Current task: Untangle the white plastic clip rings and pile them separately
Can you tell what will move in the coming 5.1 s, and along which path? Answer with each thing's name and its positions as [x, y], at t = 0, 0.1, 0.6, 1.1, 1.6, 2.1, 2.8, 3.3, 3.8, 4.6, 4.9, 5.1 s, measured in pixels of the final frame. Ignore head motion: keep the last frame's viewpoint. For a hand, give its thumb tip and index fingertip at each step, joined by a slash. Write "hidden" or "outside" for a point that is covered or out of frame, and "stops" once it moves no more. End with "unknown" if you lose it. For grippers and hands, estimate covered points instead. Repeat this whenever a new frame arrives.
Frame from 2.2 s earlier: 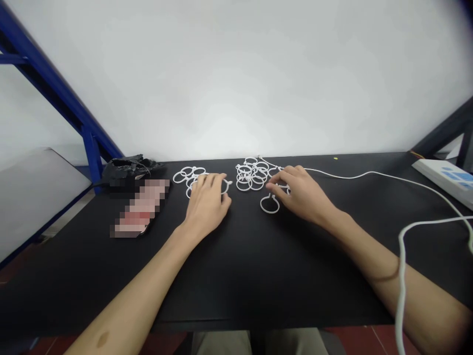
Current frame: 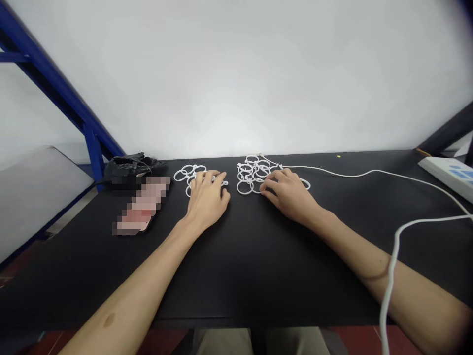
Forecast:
white plastic clip ring: [245, 187] [245, 187] [242, 196] [250, 193] [253, 200] [220, 185] hidden hidden hidden hidden hidden hidden
white plastic clip ring: hidden hidden hidden hidden hidden [267, 192] [253, 191] [256, 198] [252, 191] [230, 190] hidden hidden
white plastic clip ring: hidden hidden hidden hidden hidden hidden hidden hidden hidden [282, 173] [253, 191] [249, 189]
left hand: [225, 188]/[227, 174] [231, 190]/[236, 177] [247, 205]/[237, 202] [251, 202]/[245, 202] [260, 212]/[259, 197] [220, 192]/[221, 177] [249, 193]/[248, 193] [259, 205]/[257, 206] [253, 199]/[251, 201] [242, 193]/[238, 191] [246, 194]/[250, 187] [249, 197]/[246, 199]
right hand: [263, 190]/[261, 191] [263, 191]/[261, 192] [261, 198]/[266, 199] [259, 186]/[257, 186] [259, 187]/[261, 195] [258, 196]/[261, 183] [251, 199]/[250, 176] [258, 185]/[259, 190] [256, 185]/[258, 190] [275, 176]/[279, 176] [253, 196]/[249, 194] [257, 191]/[249, 183]

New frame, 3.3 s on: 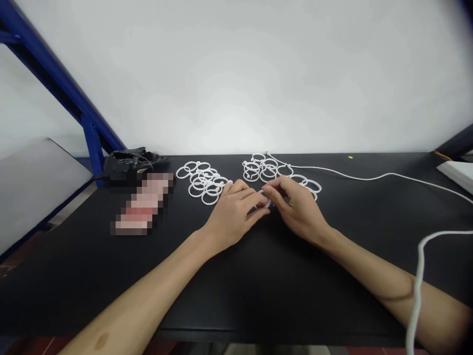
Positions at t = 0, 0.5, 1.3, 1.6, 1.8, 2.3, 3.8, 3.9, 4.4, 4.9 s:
white plastic clip ring: [264, 200] [260, 193] [235, 191] hidden hidden hidden hidden hidden hidden hidden
white plastic clip ring: hidden hidden [291, 174] [261, 193] [256, 190] [258, 199] [235, 190] hidden hidden hidden
white plastic clip ring: hidden hidden hidden hidden hidden hidden [303, 198] [302, 200] [256, 205] [260, 210]
left hand: [267, 208]/[264, 209] [261, 202]/[258, 203] [248, 194]/[244, 192] [253, 196]/[257, 189] [256, 199]/[253, 200] [261, 206]/[257, 197] [244, 193]/[248, 186] [254, 200]/[256, 182] [261, 214]/[263, 194] [262, 220]/[267, 199]
right hand: [267, 187]/[267, 192] [265, 188]/[266, 192] [285, 177]/[288, 177] [261, 199]/[257, 196] [265, 194]/[256, 184] [264, 193]/[263, 196] [284, 178]/[289, 179] [275, 186]/[280, 187] [262, 196]/[266, 202] [260, 200]/[268, 210]

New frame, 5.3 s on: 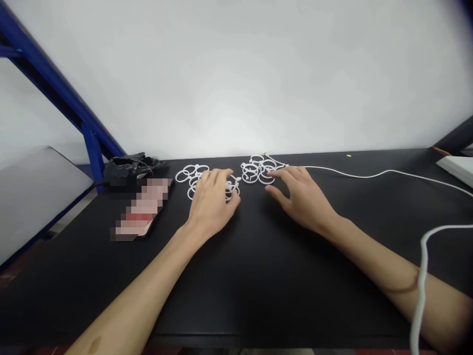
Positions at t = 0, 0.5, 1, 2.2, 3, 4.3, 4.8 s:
white plastic clip ring: [267, 177] [266, 188] [248, 205] [241, 191] hidden hidden hidden
white plastic clip ring: hidden hidden [266, 178] [266, 178] [254, 189] [255, 201] [236, 185]
left hand: [233, 189]/[234, 174] [234, 188]/[239, 177] [246, 196]/[253, 197] [245, 195]/[249, 180] [247, 192]/[250, 185] [260, 209]/[258, 194] [232, 188]/[235, 171]
right hand: [268, 188]/[266, 175] [271, 194]/[271, 197] [258, 207]/[253, 197] [264, 194]/[264, 182] [260, 203]/[258, 202] [263, 196]/[263, 198] [294, 184]/[304, 195]

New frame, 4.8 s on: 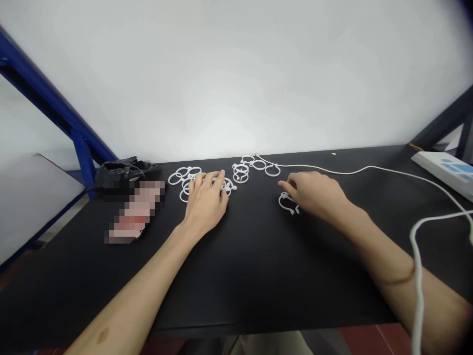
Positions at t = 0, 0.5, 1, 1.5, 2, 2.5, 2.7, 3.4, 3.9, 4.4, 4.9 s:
white plastic clip ring: [287, 196] [279, 195] [278, 190] [275, 191] [249, 198] [251, 201] [252, 203] [204, 181] hidden hidden hidden
white plastic clip ring: [287, 203] [287, 203] [287, 203] [287, 203] hidden hidden hidden [273, 190] [270, 195] [255, 207] [246, 211]
left hand: [224, 188]/[226, 172] [227, 191]/[232, 178] [234, 200]/[239, 191] [237, 198]/[242, 192] [248, 206]/[248, 187] [259, 213]/[253, 189] [259, 212]/[256, 195] [206, 183]/[205, 170] [219, 186]/[222, 170] [248, 200]/[249, 198] [244, 200]/[250, 201]
right hand: [282, 182]/[293, 192] [277, 181]/[282, 192] [272, 205]/[277, 194] [270, 199]/[272, 186] [252, 209]/[250, 194] [255, 194]/[257, 200] [256, 196]/[257, 203] [274, 184]/[280, 184] [273, 187]/[277, 190] [256, 194]/[253, 198] [250, 203]/[251, 203]

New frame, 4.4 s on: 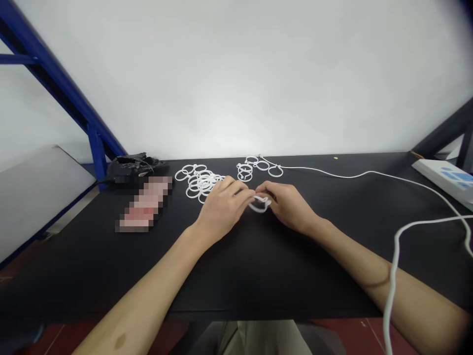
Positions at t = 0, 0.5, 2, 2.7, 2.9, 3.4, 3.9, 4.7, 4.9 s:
white plastic clip ring: [259, 203] [251, 206] [206, 175] hidden hidden hidden hidden hidden hidden
white plastic clip ring: hidden hidden [245, 176] [260, 180] [255, 193] [258, 201] [260, 199] [213, 179] hidden
white plastic clip ring: [275, 171] [275, 171] [275, 171] [275, 171] [275, 171] [275, 171] [275, 171] [276, 176] [262, 179]
left hand: [252, 197]/[252, 196] [248, 197]/[253, 198] [206, 173]/[205, 168] [226, 180]/[226, 170] [251, 194]/[255, 184] [264, 210]/[261, 214] [261, 206]/[260, 209] [216, 177]/[222, 174] [235, 185]/[238, 184]
right hand: [259, 193]/[256, 196] [254, 199]/[254, 201] [261, 190]/[260, 185] [262, 186]/[263, 187] [263, 193]/[262, 194] [261, 198]/[259, 197] [262, 192]/[260, 191] [278, 181]/[277, 182] [267, 186]/[265, 187]

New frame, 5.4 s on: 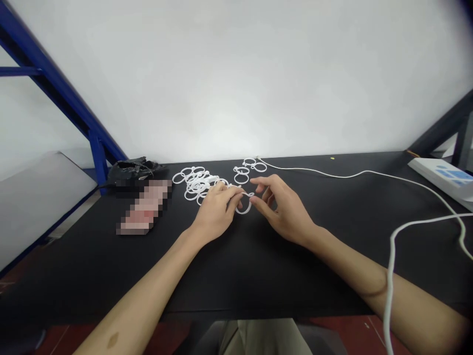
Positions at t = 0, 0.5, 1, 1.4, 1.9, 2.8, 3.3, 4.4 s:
white plastic clip ring: [243, 202] [247, 205] [251, 205] [252, 202] [236, 188] [231, 178] stops
white plastic clip ring: [242, 172] [242, 172] [242, 172] [242, 172] [242, 172] [250, 188] [253, 194] [250, 201]
white plastic clip ring: [241, 178] [241, 178] [241, 178] [241, 178] [241, 178] [250, 192] [253, 198] [252, 202]
left hand: [241, 194]/[247, 198] [243, 198]/[250, 191] [251, 204]/[254, 196] [255, 208]/[253, 197] [239, 192]/[238, 175] [246, 193]/[243, 203] [246, 198]/[246, 206] [257, 209]/[254, 192]
right hand: [252, 200]/[249, 185] [251, 200]/[250, 202] [255, 197]/[257, 204] [255, 195]/[257, 200] [257, 191]/[254, 184] [258, 197]/[259, 199] [261, 193]/[263, 184] [259, 191]/[260, 196]

